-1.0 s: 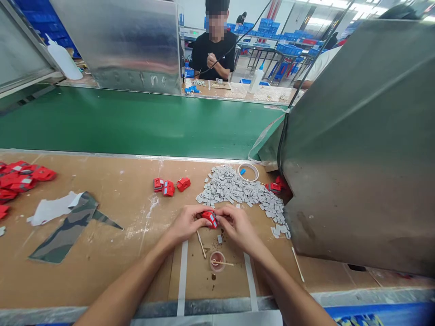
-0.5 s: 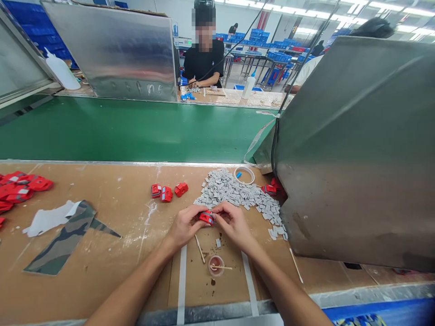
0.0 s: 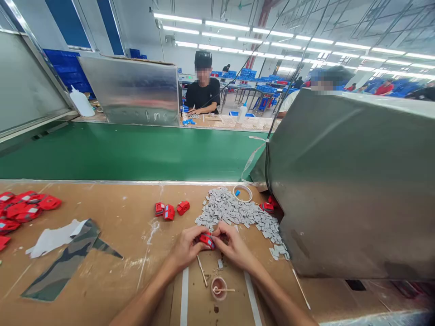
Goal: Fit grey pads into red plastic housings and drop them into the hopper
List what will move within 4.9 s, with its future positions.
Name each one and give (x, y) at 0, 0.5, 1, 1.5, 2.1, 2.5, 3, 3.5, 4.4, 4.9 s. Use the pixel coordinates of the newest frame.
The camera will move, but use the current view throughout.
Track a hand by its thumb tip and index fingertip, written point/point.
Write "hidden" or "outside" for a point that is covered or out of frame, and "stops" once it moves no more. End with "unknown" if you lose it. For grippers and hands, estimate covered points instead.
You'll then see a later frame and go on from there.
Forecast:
red plastic housing: (207, 240) (208, 243) (207, 241) (208, 247) (207, 240) (207, 240) (209, 243) (212, 229) (208, 230) (204, 229)
left hand: (207, 244)/(209, 238) (206, 244)/(210, 238) (206, 237)/(212, 235) (203, 244)/(210, 245) (204, 240)/(210, 236) (203, 240)/(211, 234) (202, 240)/(212, 237) (209, 238)/(211, 231) (209, 233)/(208, 228) (209, 235)/(209, 223)
right hand: (212, 237)/(216, 243) (211, 239)/(213, 242) (212, 236)/(212, 239) (208, 244)/(215, 248) (209, 234)/(210, 237) (210, 237)/(210, 240) (211, 238)/(213, 243) (211, 234)/(210, 225) (210, 233)/(209, 226) (212, 232)/(209, 232)

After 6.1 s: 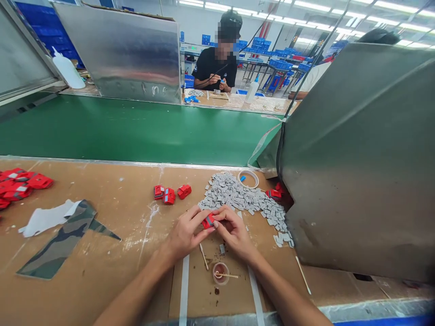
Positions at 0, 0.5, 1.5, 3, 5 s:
red plastic housing: (184, 191) (184, 191) (184, 191) (184, 191) (186, 214)
left hand: (212, 227)/(216, 215) (210, 223)/(213, 215) (211, 220)/(210, 214) (206, 219)/(206, 222) (182, 189)/(189, 203)
right hand: (214, 220)/(213, 223) (213, 224)/(210, 226) (212, 223)/(213, 225) (208, 223)/(205, 212) unknown

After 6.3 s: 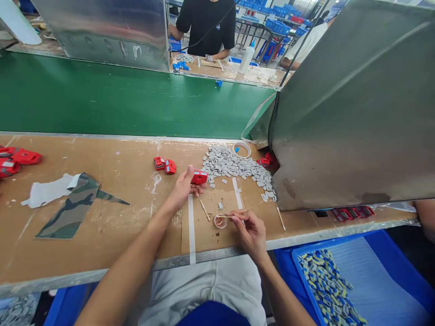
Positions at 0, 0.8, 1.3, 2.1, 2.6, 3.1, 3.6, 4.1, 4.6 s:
red plastic housing: (198, 177) (205, 180) (207, 181) (207, 181) (204, 177) (203, 178) (206, 176) (207, 174) (209, 172)
wooden glue applicator stick: (227, 216) (223, 171) (217, 175) (219, 175) (226, 219) stops
left hand: (194, 163)/(201, 173) (210, 185)/(209, 176) (209, 185)/(211, 179) (209, 185)/(211, 178) (210, 183)/(208, 175) (209, 177)/(206, 169) (210, 177)/(209, 171) (207, 174)/(209, 168) (209, 173)/(211, 167)
right hand: (233, 217)/(234, 223) (228, 168)/(227, 172) (221, 172)/(220, 177) (221, 173)/(219, 177) (235, 221)/(229, 220) (222, 180)/(220, 179) (221, 176)/(217, 178) (219, 171)/(217, 176) (222, 168)/(220, 174)

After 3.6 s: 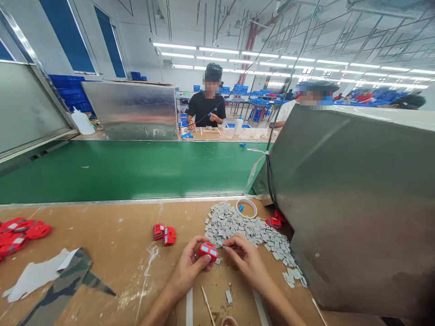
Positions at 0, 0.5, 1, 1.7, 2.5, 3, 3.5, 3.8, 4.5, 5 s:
red plastic housing: (208, 252) (210, 248) (211, 245) (215, 248) (216, 248) (220, 251) (215, 249) (215, 250) (217, 250) (217, 254)
left hand: (212, 255)/(213, 242) (209, 250)/(213, 238) (211, 248)/(214, 236) (217, 254)/(217, 239) (219, 256)/(219, 240) (220, 255)/(219, 240) (220, 256)/(218, 242) (220, 257)/(218, 243) (220, 260)/(219, 243) (220, 261)/(220, 243)
right hand: (227, 249)/(223, 251) (222, 246)/(222, 249) (226, 242)/(225, 247) (223, 246)/(221, 249) (225, 247)/(222, 253) (224, 247)/(222, 252) (223, 247)/(221, 253) (224, 250)/(223, 258) (226, 250)/(221, 252) (221, 260)/(224, 265)

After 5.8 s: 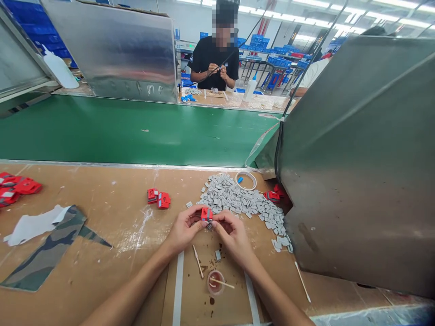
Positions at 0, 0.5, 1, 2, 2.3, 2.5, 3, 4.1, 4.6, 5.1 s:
left hand: (211, 223)/(209, 211) (212, 224)/(210, 209) (213, 226)/(212, 212) (206, 219)/(202, 217) (205, 219)/(207, 220) (206, 222)/(208, 224) (209, 221)/(208, 208) unknown
right hand: (212, 221)/(210, 224) (215, 219)/(212, 219) (213, 219)/(212, 223) (209, 219)/(205, 210) (208, 220)/(204, 210) (209, 223)/(204, 214) (211, 218)/(209, 210) (209, 215)/(211, 217) (208, 218)/(212, 221) (206, 218)/(207, 218)

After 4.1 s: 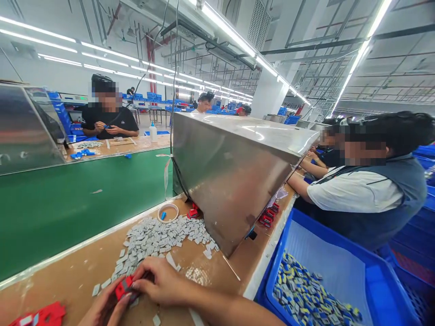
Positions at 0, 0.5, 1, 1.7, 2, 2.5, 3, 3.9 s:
red plastic housing: (124, 288) (126, 291) (123, 291) (125, 293) (124, 294) stops
right hand: (131, 289)/(134, 289) (133, 293)/(136, 294) (129, 296)/(130, 295) (128, 294)/(131, 296) (128, 296)/(130, 298) (135, 300)/(134, 305) (135, 300)/(134, 307) (133, 304)/(136, 308)

